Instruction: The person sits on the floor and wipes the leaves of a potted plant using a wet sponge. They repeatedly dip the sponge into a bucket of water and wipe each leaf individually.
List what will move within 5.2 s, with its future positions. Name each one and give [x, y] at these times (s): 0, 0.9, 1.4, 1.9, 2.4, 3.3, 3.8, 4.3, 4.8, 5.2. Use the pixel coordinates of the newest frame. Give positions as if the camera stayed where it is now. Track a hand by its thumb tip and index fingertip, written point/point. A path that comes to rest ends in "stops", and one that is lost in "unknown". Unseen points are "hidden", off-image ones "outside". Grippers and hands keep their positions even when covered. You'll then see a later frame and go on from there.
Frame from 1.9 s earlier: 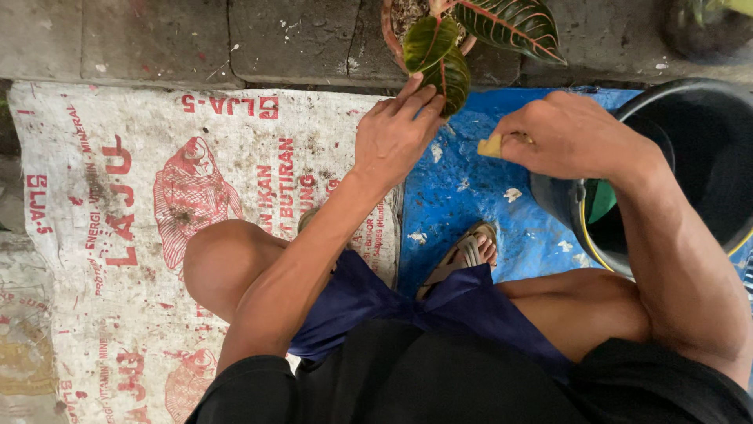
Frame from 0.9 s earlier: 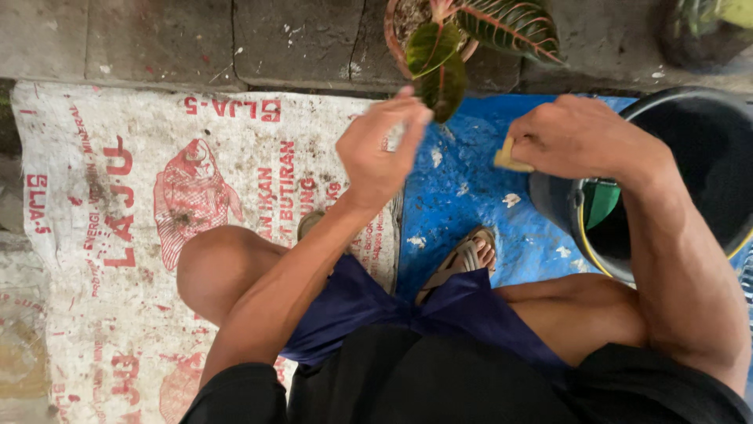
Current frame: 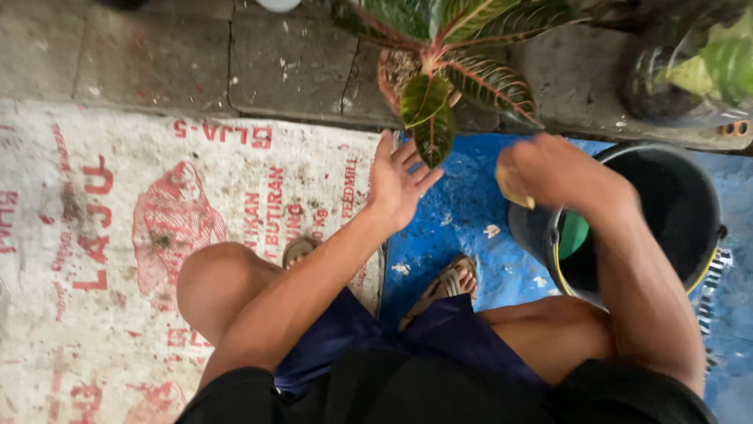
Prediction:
yellow sponge: [512, 187] [467, 188] [456, 164] [471, 185] [471, 173] [468, 182] [484, 121] [479, 131] [473, 140] [475, 148]
left hand: [383, 136]/[419, 140] [372, 131]/[398, 121] [458, 182]/[438, 138] [410, 178]/[426, 155] [449, 190]/[441, 149] [448, 203]/[441, 156] [388, 131]/[378, 108] [374, 91]/[396, 85] [373, 110]/[383, 100] [375, 105]/[381, 102]
right hand: [504, 176]/[513, 179] [473, 197]/[475, 180] [471, 159]/[453, 158] [480, 170]/[468, 171] [488, 163]/[471, 162] [483, 166]/[465, 166] [496, 106]/[490, 94] [480, 123]/[471, 91] [478, 120]/[480, 120] [476, 127]/[471, 96]

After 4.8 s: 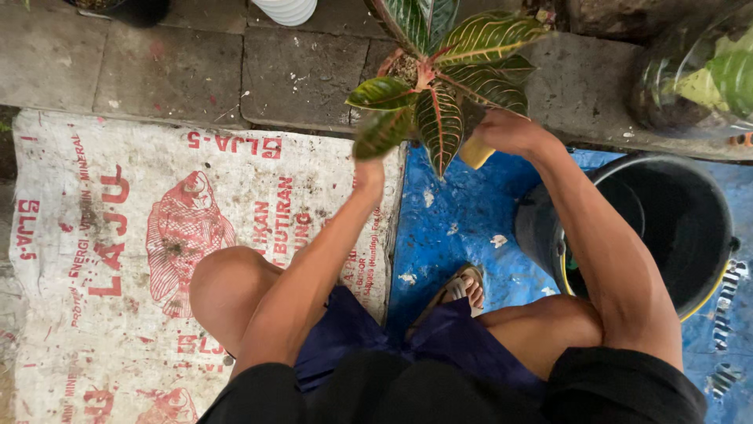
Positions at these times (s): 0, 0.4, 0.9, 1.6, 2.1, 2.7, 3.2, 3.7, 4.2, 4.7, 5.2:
yellow sponge: [476, 152] [478, 161] [512, 210] [393, 112] [403, 91] [373, 114] [379, 135] [375, 148] [436, 201] [462, 159] [436, 95]
left hand: [376, 123]/[386, 112] [378, 118]/[385, 114] [383, 119]/[403, 110] [391, 114]/[410, 82] [349, 98]/[404, 74] [341, 89]/[398, 69] [344, 90]/[398, 78] [350, 84]/[405, 73] [407, 112]/[410, 64] [446, 154]/[432, 97] [406, 126]/[421, 89]
right hand: [481, 133]/[483, 132] [479, 141]/[474, 109] [521, 197]/[503, 185] [413, 139]/[399, 112] [413, 110]/[404, 76] [396, 131]/[378, 112] [404, 150]/[387, 136] [393, 160]/[379, 144] [451, 210]/[441, 190] [476, 149]/[469, 144] [445, 107]/[438, 77]

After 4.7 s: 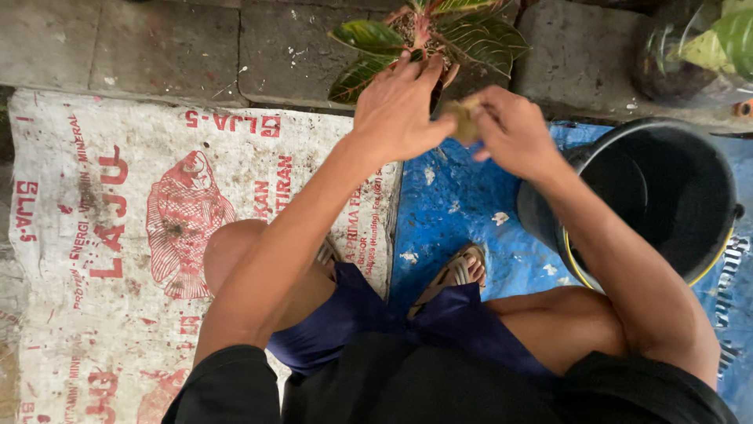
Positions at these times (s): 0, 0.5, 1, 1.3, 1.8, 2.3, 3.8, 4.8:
yellow sponge: [462, 121] [436, 57] [403, 75] [402, 119] [453, 135] [461, 116] [410, 109] [498, 158]
left hand: [446, 115]/[432, 57] [405, 89]/[420, 52] [386, 32]/[413, 60] [409, 64]/[430, 47] [442, 61]/[450, 56] [435, 102]/[434, 67] [404, 50]/[420, 66] [431, 105]/[433, 74]
right hand: [476, 110]/[469, 106] [445, 70]/[438, 37] [421, 107]/[404, 76] [426, 145]/[408, 120] [492, 144]/[470, 122] [486, 110]/[468, 101] [426, 127]/[419, 98] [504, 160]/[499, 163]

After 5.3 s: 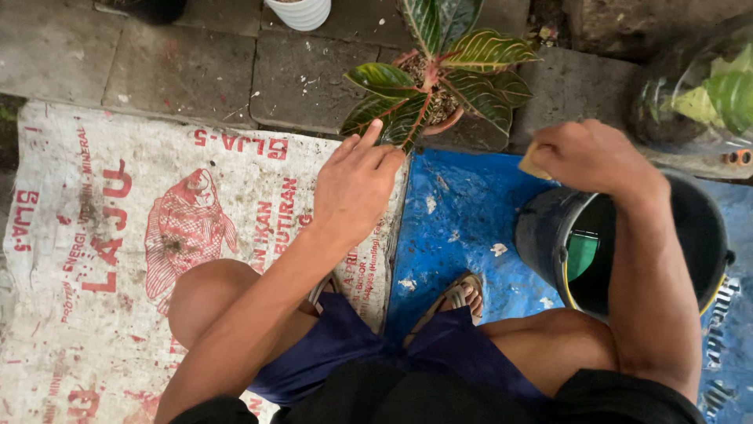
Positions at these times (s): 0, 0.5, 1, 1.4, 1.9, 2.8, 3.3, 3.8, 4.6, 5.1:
yellow sponge: [534, 161] [505, 195] [380, 132] [372, 177] [380, 128] [492, 179] [521, 176] [493, 131] [477, 171] [540, 140]
red-veined plant in terracotta pot: [432, 80] [432, 80] [432, 80] [432, 80] [432, 80] [432, 80] [432, 80] [432, 80] [423, 75] [427, 66]
left hand: [388, 171]/[398, 153] [369, 153]/[375, 140] [349, 115]/[406, 102] [367, 109]/[402, 100] [353, 102]/[404, 95] [405, 123]/[426, 111] [386, 132]/[405, 125] [393, 133]/[398, 126] [391, 102]/[389, 109] [384, 107]/[409, 104]
right hand: [538, 155]/[537, 156] [518, 194]/[516, 187] [398, 144]/[387, 132] [395, 179]/[375, 164] [400, 138]/[391, 132] [516, 190]/[500, 167] [540, 169]/[536, 168] [485, 119]/[483, 95] [471, 154]/[477, 135] [556, 131]/[545, 105]

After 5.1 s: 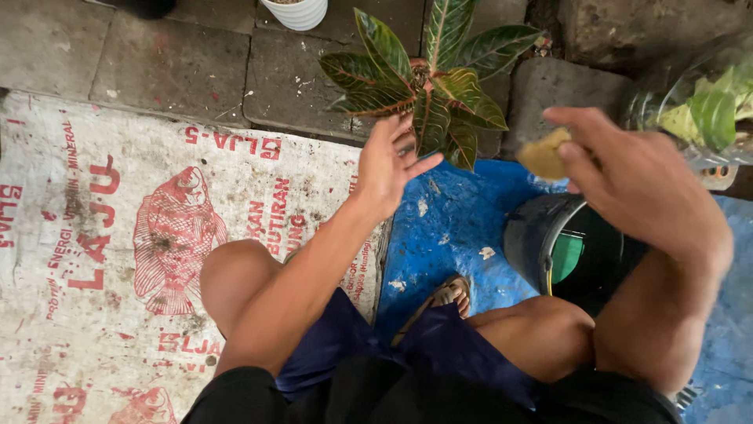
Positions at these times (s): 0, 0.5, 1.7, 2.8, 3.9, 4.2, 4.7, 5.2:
yellow sponge: [545, 155] [420, 109] [411, 104] [405, 164] [514, 143] [519, 125] [453, 102] [451, 96]
left hand: [392, 118]/[414, 114] [392, 96]/[430, 84] [381, 106]/[422, 94] [390, 101]/[407, 84] [450, 174]/[452, 113] [449, 143]/[463, 111] [440, 107]/[451, 84] [420, 128]/[437, 96]
right hand: [562, 148]/[550, 123] [437, 134]/[427, 111] [421, 124]/[419, 117] [421, 159]/[417, 152] [540, 128]/[518, 114] [545, 114]/[522, 101] [449, 120]/[465, 94] [454, 122]/[461, 95]

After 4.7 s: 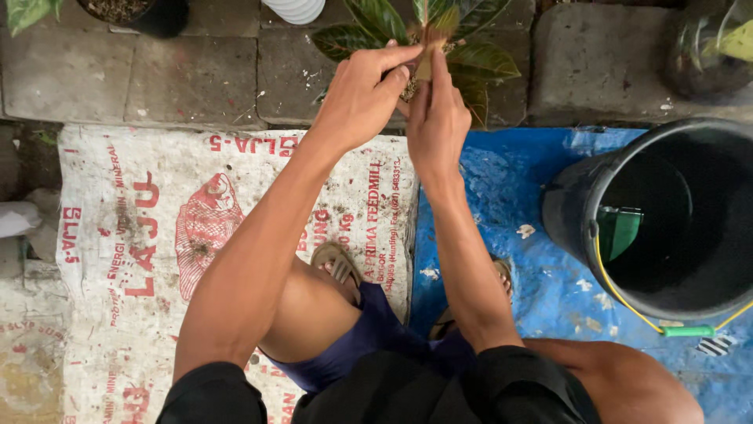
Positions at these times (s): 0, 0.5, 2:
yellow sponge: [427, 64] [417, 56] [430, 100]
left hand: [404, 70]/[415, 44] [387, 97]/[402, 60] [418, 93]/[427, 48]
right hand: [426, 84]/[439, 52] [426, 84]/[428, 54] [448, 107]/[442, 87]

